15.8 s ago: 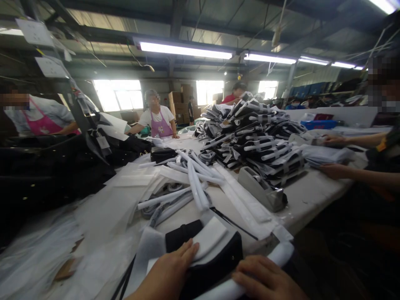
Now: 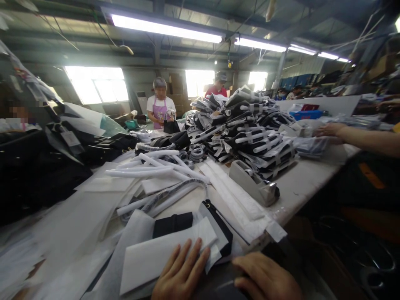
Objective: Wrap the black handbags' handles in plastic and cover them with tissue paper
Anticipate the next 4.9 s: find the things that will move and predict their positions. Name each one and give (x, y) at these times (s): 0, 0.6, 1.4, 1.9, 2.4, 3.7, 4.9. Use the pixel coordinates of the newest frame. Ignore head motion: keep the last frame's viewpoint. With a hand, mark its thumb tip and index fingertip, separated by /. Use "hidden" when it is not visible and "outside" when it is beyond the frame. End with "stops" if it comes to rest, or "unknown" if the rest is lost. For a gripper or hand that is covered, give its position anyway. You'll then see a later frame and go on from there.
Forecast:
black handbag with white wrapping: (181, 254) (177, 258) stops
left hand: (194, 269)/(207, 252) (189, 270)/(204, 248) (191, 275)/(204, 252) (193, 274)/(206, 251) (193, 274)/(204, 251) (193, 271)/(199, 249) (195, 277)/(205, 257)

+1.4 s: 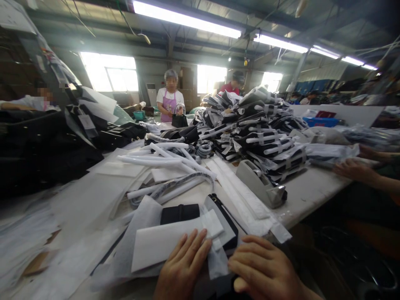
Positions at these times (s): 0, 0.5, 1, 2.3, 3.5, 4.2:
left hand: (198, 260)/(211, 241) (200, 259)/(213, 240) (200, 259)/(211, 240) (200, 256)/(206, 237) (201, 263)/(212, 246) (208, 262)/(212, 243)
right hand: (234, 276)/(229, 268) (225, 251)/(217, 250) (224, 257)/(220, 263) (226, 247)/(220, 250) (235, 277)/(227, 269) (216, 248)/(216, 251)

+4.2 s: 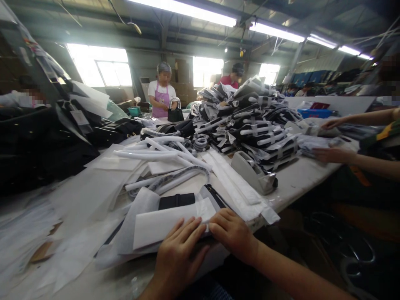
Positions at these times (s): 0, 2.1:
right hand: (210, 229)/(210, 233) (225, 259)/(214, 258)

